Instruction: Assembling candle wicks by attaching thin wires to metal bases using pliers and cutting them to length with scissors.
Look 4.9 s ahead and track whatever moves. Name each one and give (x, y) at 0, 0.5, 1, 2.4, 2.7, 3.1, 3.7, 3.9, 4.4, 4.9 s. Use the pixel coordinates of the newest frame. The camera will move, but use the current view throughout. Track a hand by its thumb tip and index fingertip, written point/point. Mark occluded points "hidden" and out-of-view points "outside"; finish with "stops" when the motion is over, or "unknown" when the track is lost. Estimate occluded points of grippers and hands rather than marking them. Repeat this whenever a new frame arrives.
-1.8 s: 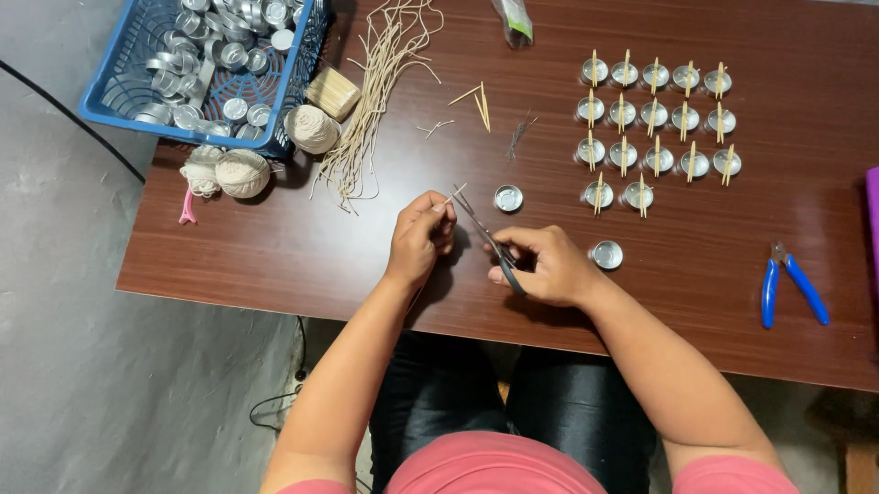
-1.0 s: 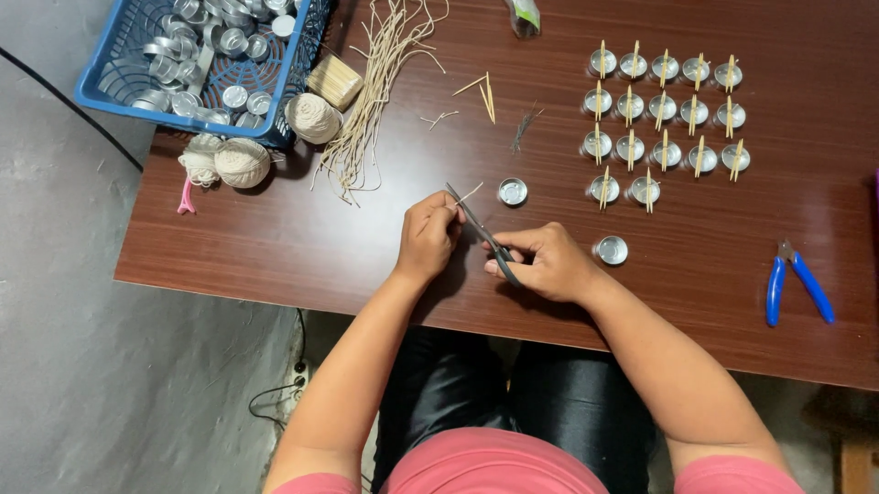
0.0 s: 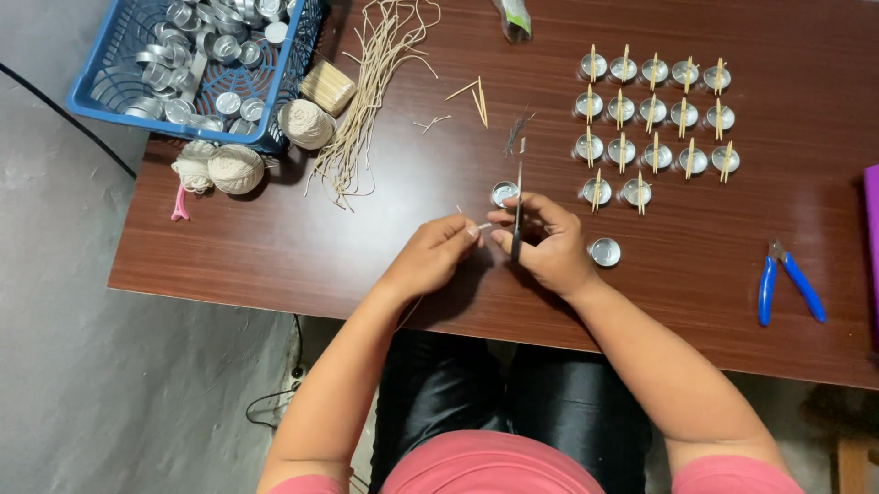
black-handled scissors: (518, 217) (498, 229) (512, 214) (485, 262) (485, 261) (493, 255) (501, 255) stops
length of cream wick string: (466, 233) (464, 252) (460, 244) (432, 295) stops
left hand: (474, 229)/(479, 246) (472, 248)/(480, 267) (460, 241)/(471, 259) (442, 234)/(454, 248) (443, 234)/(456, 246) (446, 228)/(460, 242) (455, 240)/(446, 215) (455, 238)/(449, 208) (449, 222)/(463, 225) (453, 228)/(459, 226)
right hand: (489, 236)/(502, 203) (483, 248)/(489, 222) (498, 229)/(507, 205) (490, 293)/(484, 279) (493, 291)/(484, 277) (496, 282)/(488, 275) (503, 269)/(499, 285) (511, 268)/(504, 289) (521, 260)/(505, 282) (521, 264)/(505, 287)

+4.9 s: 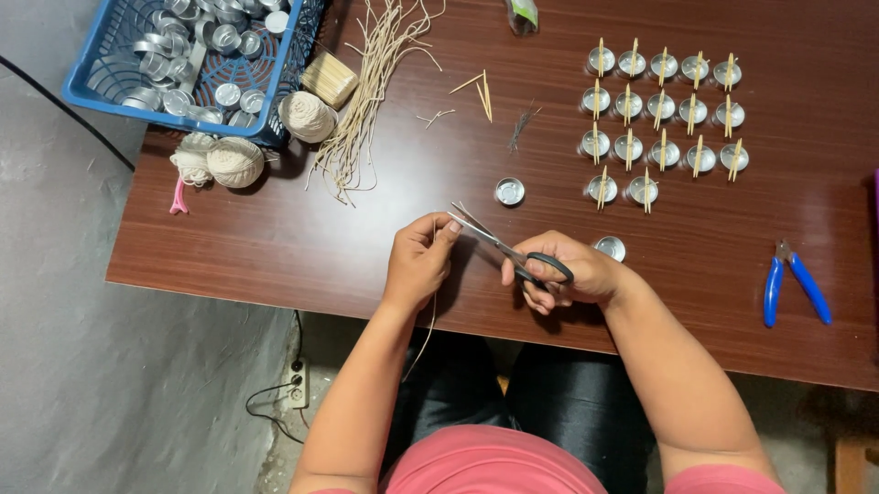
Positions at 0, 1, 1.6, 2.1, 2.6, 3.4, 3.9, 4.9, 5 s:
black-handled scissors: (512, 254) (523, 233) (546, 214) (496, 254) (492, 258) (500, 253) (508, 258) (523, 225) (513, 230)
length of cream wick string: (435, 296) (444, 320) (474, 239) (440, 295) (440, 295) (440, 298) (436, 306) (447, 312) (443, 316)
left hand: (456, 224)/(462, 221) (476, 239)/(492, 247) (473, 235)/(488, 244) (437, 226)/(451, 238) (441, 228)/(454, 240) (445, 223)/(457, 232) (462, 232)/(468, 215) (469, 240)/(488, 247) (478, 244)/(495, 254)
right hand: (525, 261)/(508, 284) (495, 244)/(508, 215) (512, 225)/(528, 200) (498, 286)/(496, 259) (498, 286)/(488, 268) (503, 281)/(492, 268) (517, 286)/(506, 287) (496, 244)/(505, 214) (490, 248)/(500, 221)

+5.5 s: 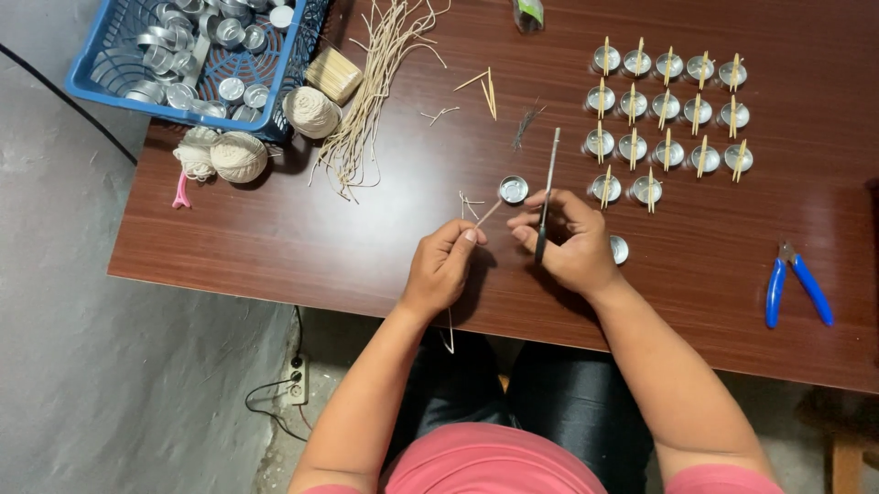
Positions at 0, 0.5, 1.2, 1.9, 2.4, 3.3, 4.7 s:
black-handled scissors: (545, 206) (498, 251) (499, 253) (511, 258) (520, 236) (546, 205) (506, 246)
length of cream wick string: (456, 274) (445, 289) (446, 288) (444, 290) (443, 280) (458, 251) (439, 282)
left hand: (470, 232)/(485, 242) (447, 222)/(459, 235) (446, 218)/(458, 231) (461, 232)/(457, 200) (440, 215)/(455, 207) (462, 231)/(477, 243) (428, 216)/(440, 221)
right hand: (511, 231)/(524, 206) (502, 283)/(498, 262) (506, 283)/(495, 269) (518, 289)/(510, 284) (518, 265)/(509, 260) (510, 234)/(523, 209) (504, 277)/(500, 270)

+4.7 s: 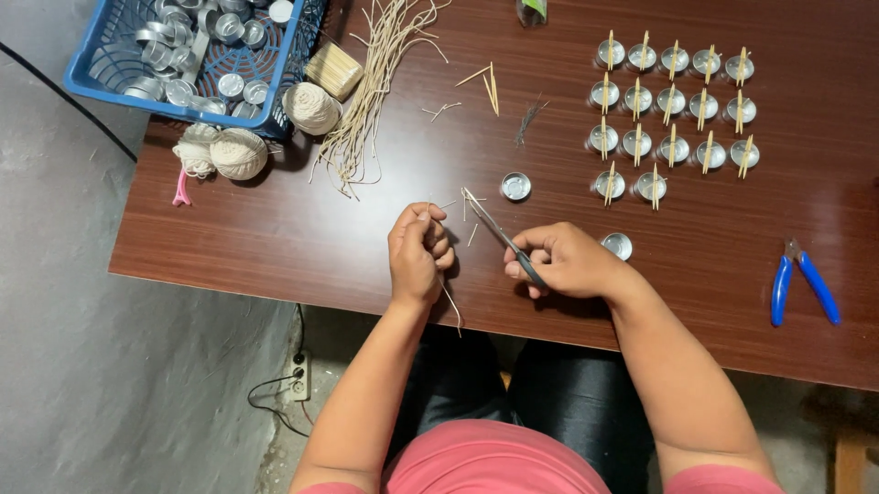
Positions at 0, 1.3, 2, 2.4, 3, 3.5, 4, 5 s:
black-handled scissors: (508, 243) (509, 240) (497, 254) (500, 253) (512, 255) (529, 225) (572, 205) (502, 253)
length of cream wick string: (441, 280) (447, 287) (448, 283) (448, 283) (448, 286) (454, 292) (492, 241) (447, 245)
left hand: (429, 213)/(442, 218) (442, 224)/(456, 235) (443, 225)/(454, 237) (443, 223)/(454, 234) (450, 224)/(448, 213) (485, 243)/(502, 248) (491, 239)/(500, 254) (447, 219)/(458, 228)
right hand: (507, 275)/(502, 267) (504, 274)/(511, 240) (510, 285)/(503, 271) (512, 283)/(499, 270) (512, 282)/(509, 282) (504, 242)/(514, 217) (532, 216)/(554, 188) (506, 285)/(500, 272)

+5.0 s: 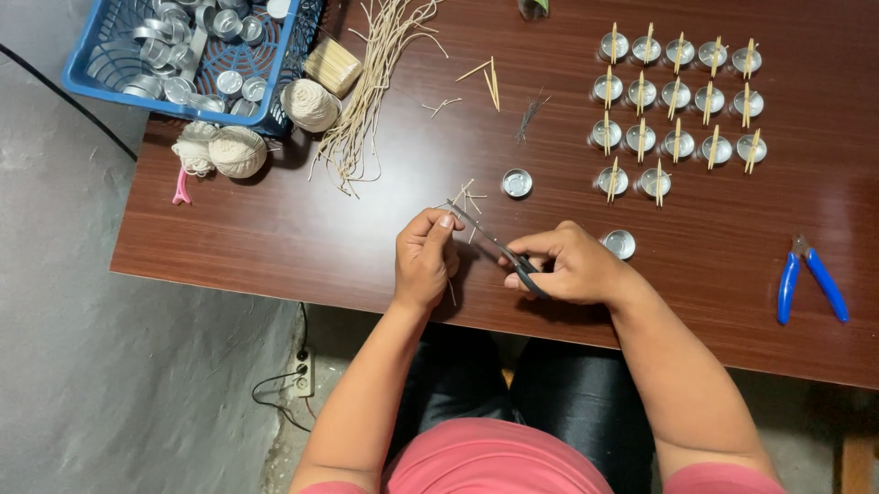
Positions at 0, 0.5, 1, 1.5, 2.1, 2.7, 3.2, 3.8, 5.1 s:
black-handled scissors: (503, 251) (506, 248) (515, 251) (516, 252) (541, 214) (540, 236) (499, 251) (498, 253) (529, 239)
length of cream wick string: (448, 243) (448, 243) (450, 246) (450, 257) (471, 258) (462, 226) (452, 225) (456, 225) (497, 248)
left hand: (447, 217)/(459, 226) (445, 211)/(457, 221) (454, 212)/(463, 225) (460, 218)/(466, 233) (479, 241)/(493, 250) (458, 228)/(474, 238) (450, 220)/(461, 233) (455, 222)/(465, 236) (497, 247)/(513, 254)
right hand: (507, 284)/(501, 270) (511, 279)/(500, 267) (516, 278)/(510, 275) (516, 282)/(510, 276) (503, 243)/(514, 212) (509, 247)/(519, 217) (508, 280)/(498, 257) (510, 282)/(494, 260) (500, 249)/(513, 229)

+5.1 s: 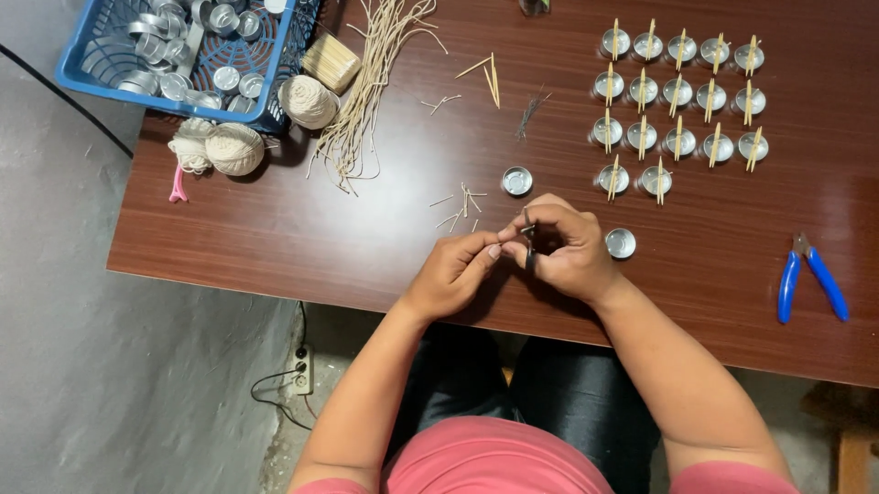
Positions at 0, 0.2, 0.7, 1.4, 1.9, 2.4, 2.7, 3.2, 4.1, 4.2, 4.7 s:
black-handled scissors: (529, 237) (555, 221) (501, 242) (499, 248) (508, 239) (523, 239) (539, 223) (518, 250) (506, 255) (506, 256) (510, 246)
length of cream wick string: (497, 246) (495, 239) (447, 216) (456, 219) (434, 215) (497, 243) (501, 231) (449, 209) (457, 217) (457, 217) (440, 212)
left hand: (497, 245)/(513, 252) (494, 239)/(510, 247) (445, 219)/(460, 231) (455, 223)/(467, 236) (428, 215)/(442, 222) (493, 237)/(502, 250) (488, 233)/(498, 242) (444, 219)/(459, 227) (451, 222)/(463, 231) (451, 221)/(463, 231) (435, 214)/(449, 222)
right hand: (500, 247)/(513, 227) (512, 231)/(529, 212) (502, 276)/(504, 242) (507, 277)/(496, 257) (510, 270)/(504, 257) (506, 243)/(518, 220) (514, 226)/(529, 204) (510, 278)/(505, 269) (505, 291)/(497, 279) (506, 291)/(497, 279) (508, 278)/(505, 276)

